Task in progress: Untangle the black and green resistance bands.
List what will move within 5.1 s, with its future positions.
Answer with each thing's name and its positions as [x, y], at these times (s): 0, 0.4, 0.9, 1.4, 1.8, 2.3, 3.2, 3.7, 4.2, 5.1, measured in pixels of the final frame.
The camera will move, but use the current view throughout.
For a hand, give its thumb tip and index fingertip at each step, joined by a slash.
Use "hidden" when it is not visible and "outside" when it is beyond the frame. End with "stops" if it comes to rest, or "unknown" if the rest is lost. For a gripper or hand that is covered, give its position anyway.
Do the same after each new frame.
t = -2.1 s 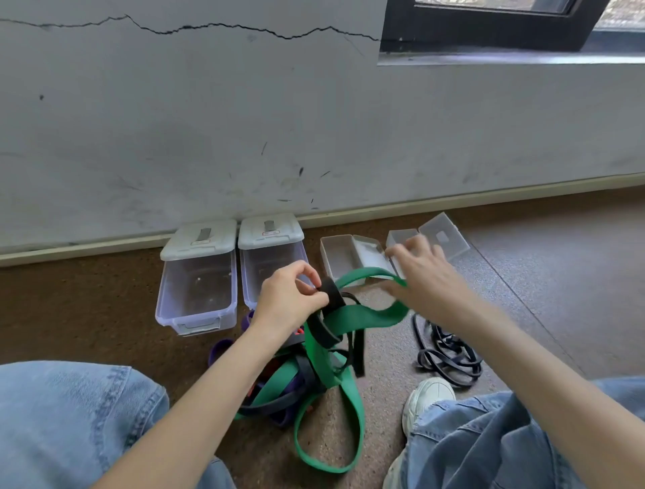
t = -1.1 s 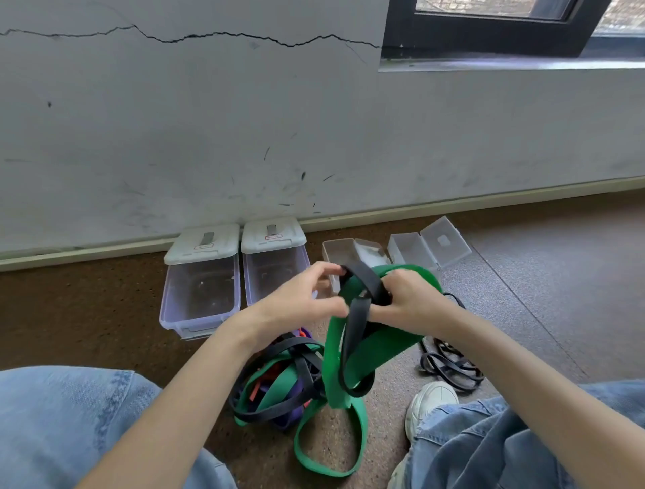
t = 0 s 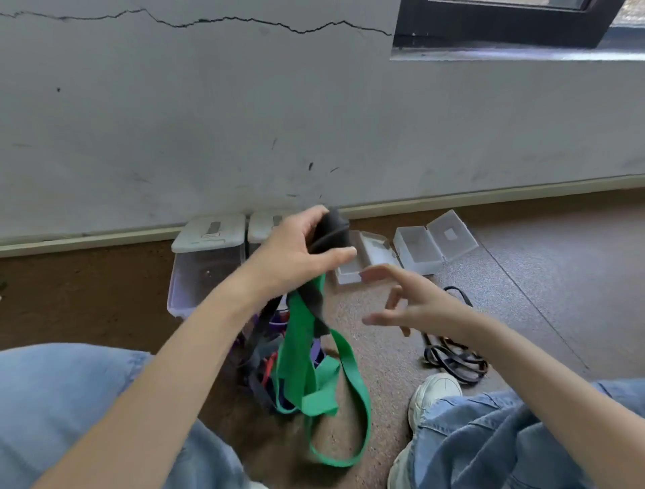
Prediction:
black resistance band: [324, 242] [344, 260] [359, 272] [372, 285] [380, 289] [349, 251] [334, 290] [378, 265] [391, 330] [422, 283]
green resistance band: [312, 368] [341, 371] [348, 372] [344, 369] [341, 373] [332, 380] [330, 394] [344, 374] [337, 358] [303, 399]
left hand: [356, 252]/[347, 238] [368, 274]/[371, 250] [371, 299]/[370, 270] [356, 300]/[353, 286] [376, 309]/[381, 275] [348, 230]/[356, 232] [333, 238]/[341, 249] [367, 308]/[358, 296] [335, 297]/[330, 288] [361, 327]/[361, 332]
right hand: [359, 318]/[352, 278] [363, 304]/[365, 301] [371, 278]/[383, 278] [364, 267]/[371, 259] [384, 241]/[388, 231] [362, 301]/[358, 301] [383, 273]/[378, 270] [377, 248]/[372, 254] [395, 299]/[399, 278] [431, 207]/[413, 206]

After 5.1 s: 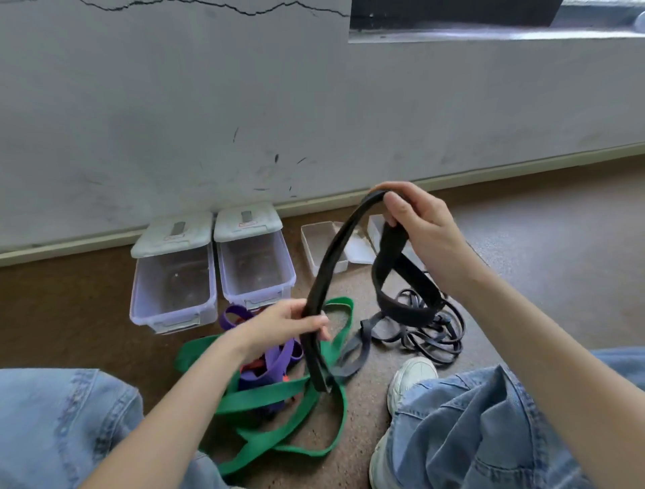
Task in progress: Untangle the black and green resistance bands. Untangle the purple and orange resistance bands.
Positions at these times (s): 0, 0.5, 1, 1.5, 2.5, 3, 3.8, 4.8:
black resistance band: [383, 272] [317, 291] [345, 241] [317, 272] [420, 256] [436, 293] [450, 292] [445, 294]
green resistance band: [282, 398] [282, 398] [282, 398] [282, 398] [282, 398] [282, 398] [282, 398] [312, 367]
left hand: [327, 321]/[328, 326] [370, 215]/[370, 226] [310, 242]/[297, 217] [335, 246]/[342, 219] [378, 271]/[370, 260] [405, 314]/[393, 325] [440, 295]/[426, 290] [295, 343]/[291, 336]
right hand: [386, 193]/[368, 194] [300, 344]/[299, 289] [352, 258]/[356, 256] [321, 256]/[317, 246] [408, 243]/[404, 233] [423, 292]/[436, 269] [455, 292]/[468, 297] [309, 343]/[329, 338]

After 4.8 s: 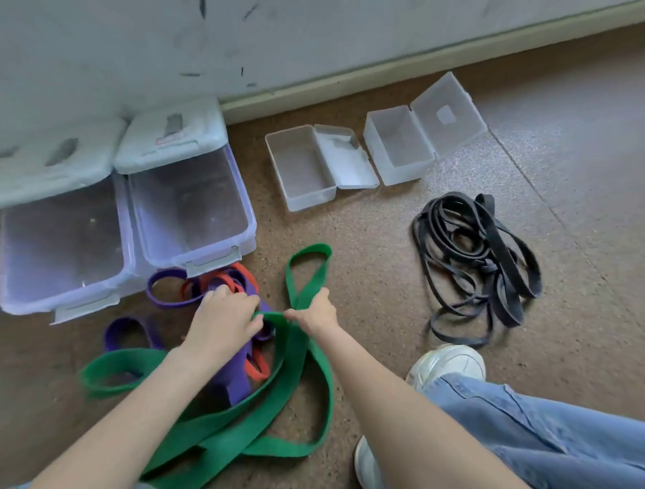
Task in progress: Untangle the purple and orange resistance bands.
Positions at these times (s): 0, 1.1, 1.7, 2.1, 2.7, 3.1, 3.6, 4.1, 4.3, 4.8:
green resistance band: [282, 363] [364, 239] [355, 332] [347, 328] [361, 294] [358, 294] [363, 280] [349, 286] [349, 292] [340, 287]
left hand: [258, 325]/[252, 315] [389, 238]/[390, 235] [326, 381]/[297, 336] [312, 376]/[309, 339] [287, 262]/[325, 220] [319, 259]/[321, 228] [319, 281]/[302, 255] [343, 285]/[337, 260] [324, 288]/[318, 257] [266, 333]/[268, 307]
right hand: [282, 313]/[310, 299] [354, 146]/[360, 146] [345, 335]/[379, 308] [350, 334]/[362, 296] [345, 321]/[376, 291] [352, 285]/[367, 295] [374, 262]/[397, 251] [348, 268]/[359, 264] [354, 264]/[368, 269] [322, 303]/[322, 302]

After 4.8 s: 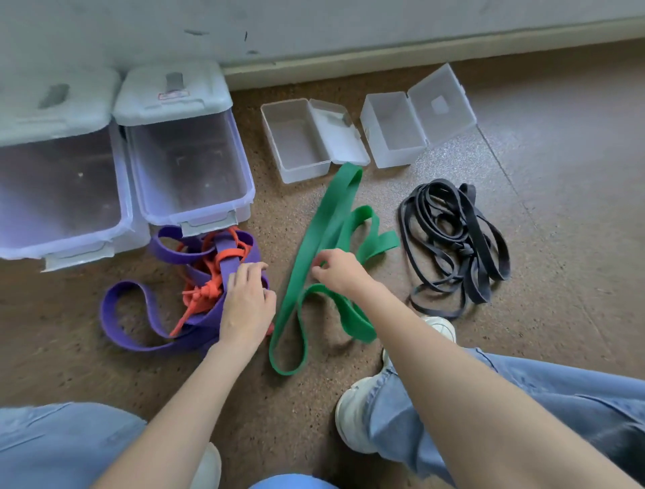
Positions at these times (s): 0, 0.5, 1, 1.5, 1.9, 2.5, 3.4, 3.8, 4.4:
green resistance band: [331, 257] [328, 286] stops
purple resistance band: [186, 297] [180, 307] [49, 348] outside outside outside outside outside outside
orange resistance band: [207, 285] [204, 303] [108, 332] [13, 334] [23, 247] outside outside outside [27, 308]
left hand: [260, 293]/[263, 269] [186, 313]/[170, 307] outside unknown
right hand: [314, 268]/[313, 268] [205, 299]/[216, 301] [51, 218]/[134, 247] unknown

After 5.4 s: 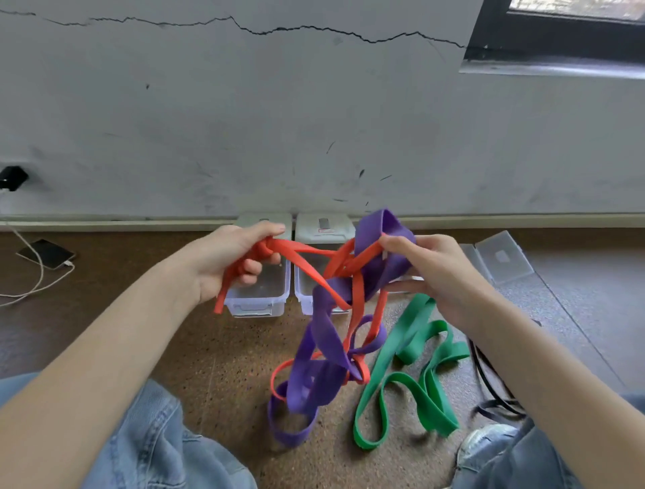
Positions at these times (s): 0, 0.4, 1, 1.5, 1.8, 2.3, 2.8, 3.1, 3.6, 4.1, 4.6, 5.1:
purple resistance band: [333, 328] [342, 292] [335, 331] [295, 363] [291, 343] [277, 351] [313, 299] [345, 306] [355, 314] [315, 332] [353, 280] [289, 377]
orange resistance band: [328, 282] [343, 277] [340, 280] [315, 358] [327, 328] [323, 341] [364, 341] [381, 321] [363, 345] [341, 348] [354, 359] [284, 398]
left hand: [286, 229]/[281, 246] [352, 304]/[337, 280] [338, 264]/[337, 259] [306, 280]/[301, 301] [326, 302]/[320, 320] [315, 283]/[323, 289] [286, 273]/[289, 274] [320, 311]/[319, 265] [352, 282]/[354, 269] [325, 274]/[331, 277] [332, 300]/[330, 307] [335, 291]/[325, 305]
right hand: [380, 238]/[375, 254] [395, 215]/[401, 224] [352, 254]/[355, 259] [349, 290]/[357, 289] [347, 291]/[352, 293] [352, 303]/[348, 262] [365, 274]/[363, 264] [391, 253]/[384, 237] [371, 246]/[375, 250] [362, 310]/[387, 302] [456, 178]/[432, 214] [333, 312]/[340, 295]

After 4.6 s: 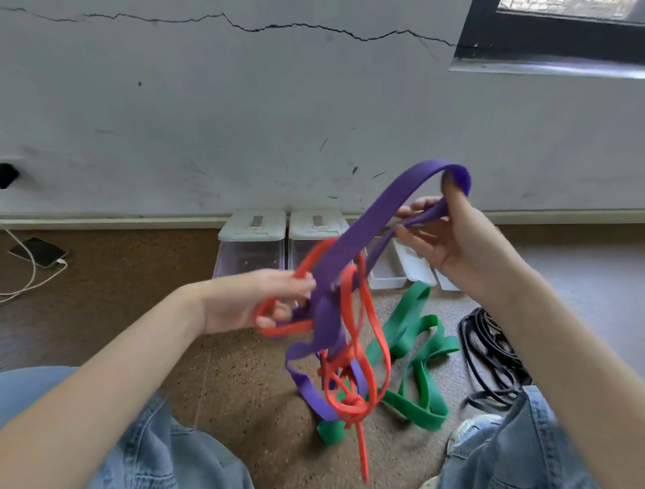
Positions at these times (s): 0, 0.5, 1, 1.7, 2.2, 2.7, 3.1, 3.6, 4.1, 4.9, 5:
purple resistance band: [343, 272] [280, 366] [303, 368] [292, 373] [298, 400] [319, 370] [356, 330] [296, 351] [340, 343] [344, 304] [343, 306]
orange resistance band: [343, 348] [275, 386] [309, 388] [307, 322] [292, 308] [308, 355] [336, 325] [306, 300] [335, 298] [324, 304] [323, 311]
left hand: [321, 291]/[320, 298] [324, 282]/[315, 297] [315, 283]/[320, 293] [302, 200]/[323, 203] [307, 184]/[321, 199] [315, 239]/[318, 254] [316, 278]/[315, 277] [290, 219]/[295, 226] [264, 232]/[256, 245] [316, 237]/[334, 257] [324, 259]/[325, 270]
right hand: [440, 172]/[418, 207] [323, 304]/[330, 287] [426, 274]/[412, 253] [349, 306]/[340, 312] [300, 360]/[287, 297] [332, 284]/[333, 285] [390, 211]/[391, 232] [306, 300]/[310, 293] [367, 238]/[371, 253] [386, 236]/[388, 241] [389, 236]/[392, 242]

